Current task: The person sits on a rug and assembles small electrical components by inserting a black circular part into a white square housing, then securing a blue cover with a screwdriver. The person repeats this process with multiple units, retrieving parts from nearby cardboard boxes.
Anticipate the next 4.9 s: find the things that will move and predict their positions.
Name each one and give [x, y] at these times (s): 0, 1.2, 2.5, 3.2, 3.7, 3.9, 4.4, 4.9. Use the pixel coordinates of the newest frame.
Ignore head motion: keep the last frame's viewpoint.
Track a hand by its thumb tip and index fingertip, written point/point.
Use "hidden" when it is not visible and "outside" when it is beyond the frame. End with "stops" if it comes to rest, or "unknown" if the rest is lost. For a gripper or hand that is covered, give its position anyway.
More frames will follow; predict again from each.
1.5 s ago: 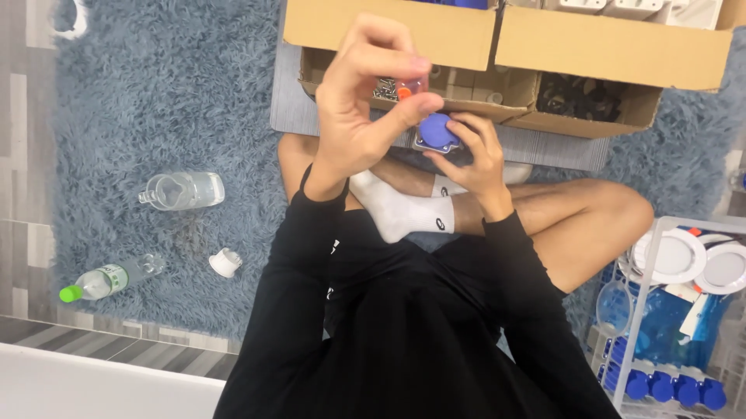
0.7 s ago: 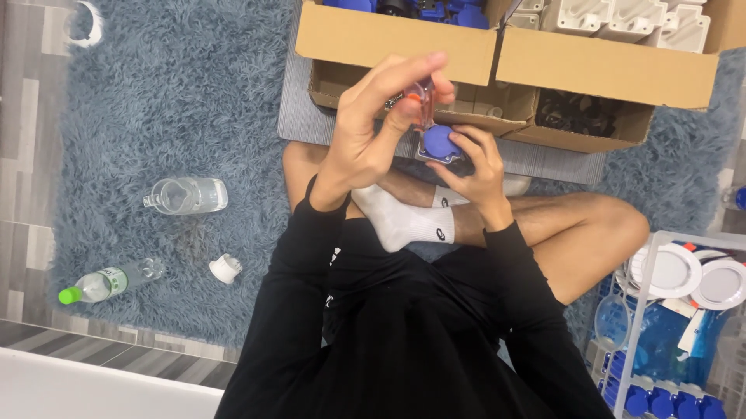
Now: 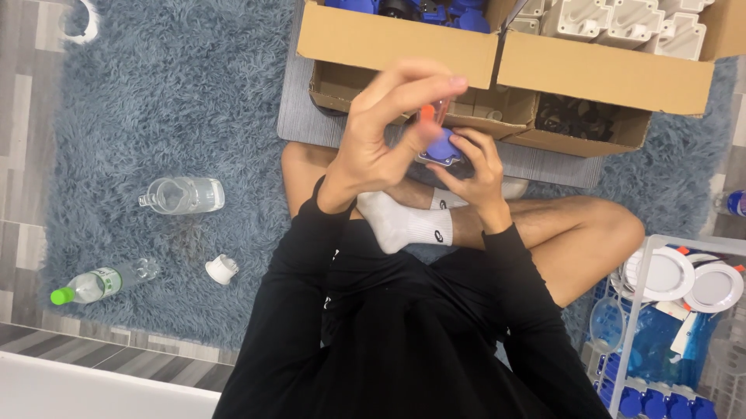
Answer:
left hand: [446, 126]/[459, 87] [449, 135]/[459, 88] [458, 138]/[457, 95] [431, 124]/[462, 83] [435, 121]/[452, 91] [460, 143]/[449, 92] [455, 144]/[447, 92] [453, 140]/[449, 101]

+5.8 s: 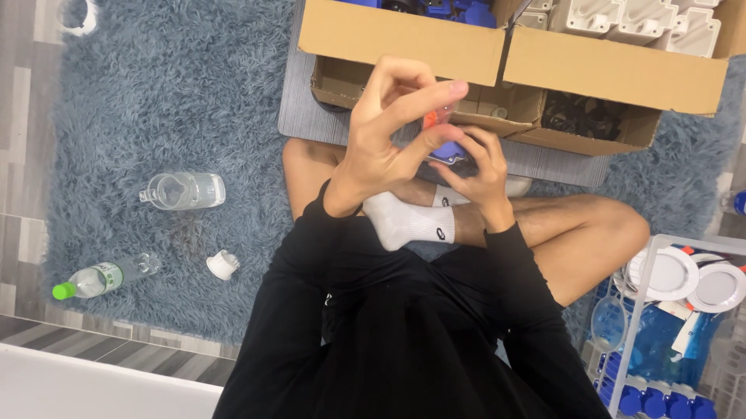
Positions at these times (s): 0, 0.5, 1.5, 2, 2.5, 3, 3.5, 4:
orange-handled screwdriver: [437, 116] [435, 117] [443, 127] [443, 128] [438, 129] [446, 128] [450, 127] [410, 112]
left hand: [462, 131]/[461, 92] [456, 135]/[457, 95] [464, 140]/[469, 101] [467, 155]/[465, 101] [466, 149]/[459, 99] [458, 148]/[464, 104] [456, 142]/[466, 94] [442, 136]/[420, 83]

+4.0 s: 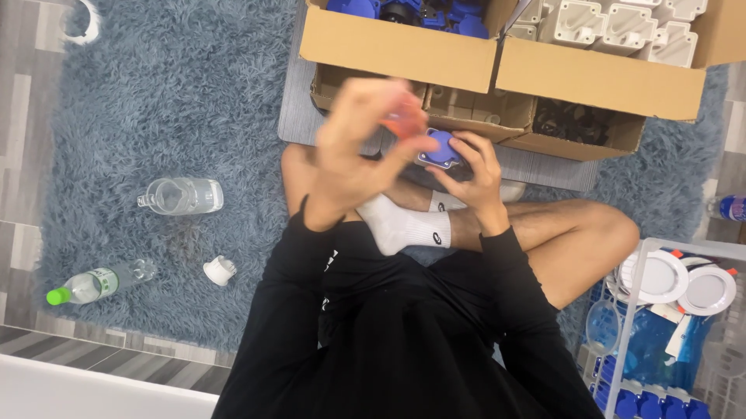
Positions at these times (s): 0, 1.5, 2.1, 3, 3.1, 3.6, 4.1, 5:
orange-handled screwdriver: [404, 118] [326, 141] [339, 196] [355, 198] [355, 198] [340, 197] [315, 165] [369, 135]
small metal screw: hidden [388, 99] [447, 188] [449, 208] [450, 209] [425, 205] [392, 157] [411, 146]
left hand: [435, 141]/[413, 90] [342, 140]/[278, 147] [344, 209]/[268, 183] [360, 206]/[302, 172] [362, 207]/[304, 173] [348, 210]/[283, 176] [335, 176]/[255, 152] [395, 149]/[346, 110]
right hand: [429, 165]/[451, 140] [430, 166]/[453, 139] [473, 190]/[455, 168] [448, 210]/[454, 205] [447, 211]/[453, 208] [429, 212]/[439, 198] [412, 169]/[419, 160] [431, 169]/[439, 180]

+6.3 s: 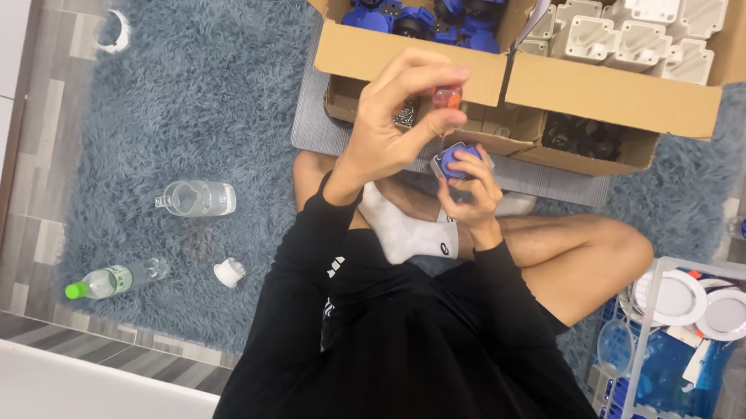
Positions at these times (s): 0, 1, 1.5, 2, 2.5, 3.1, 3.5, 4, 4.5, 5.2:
orange-handled screwdriver: [448, 101] [447, 103] [444, 111] [450, 106] [456, 113] [450, 117] [453, 111] [452, 104] [454, 104] [455, 112]
left hand: [463, 121]/[462, 78] [469, 125]/[469, 77] [468, 139]/[464, 87] [471, 128]/[472, 71] [472, 134]/[480, 76] [452, 112]/[471, 81] [458, 112]/[471, 73] [468, 117]/[472, 75] [467, 117]/[476, 69] [467, 121]/[481, 78]

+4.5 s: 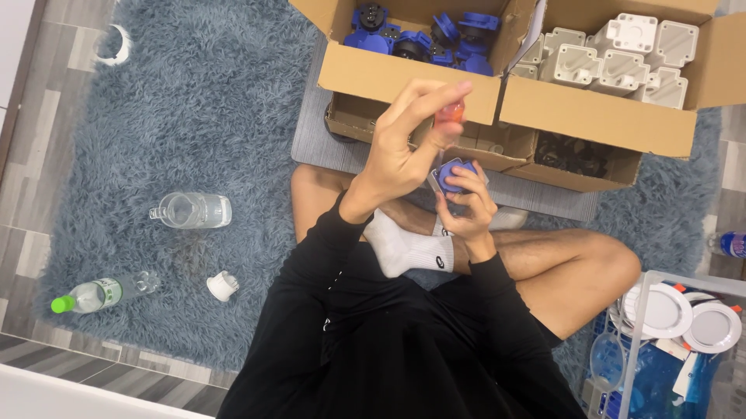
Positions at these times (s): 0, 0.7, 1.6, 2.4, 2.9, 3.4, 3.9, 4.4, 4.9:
left hand: [461, 129]/[469, 86] [461, 133]/[474, 94] [459, 134]/[473, 92] [444, 127]/[465, 86] [442, 124]/[460, 80] [442, 130]/[459, 88] [442, 129]/[465, 91] [447, 129]/[466, 90] [449, 131]/[463, 87]

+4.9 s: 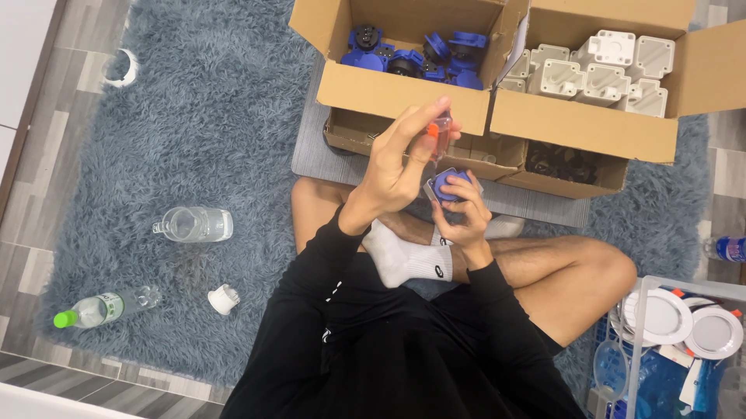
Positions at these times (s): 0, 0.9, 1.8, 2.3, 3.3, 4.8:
left hand: [439, 141]/[450, 100] [430, 141]/[446, 101] [427, 145]/[440, 107] [430, 152]/[438, 109] [447, 156]/[435, 108] [426, 148]/[430, 102]

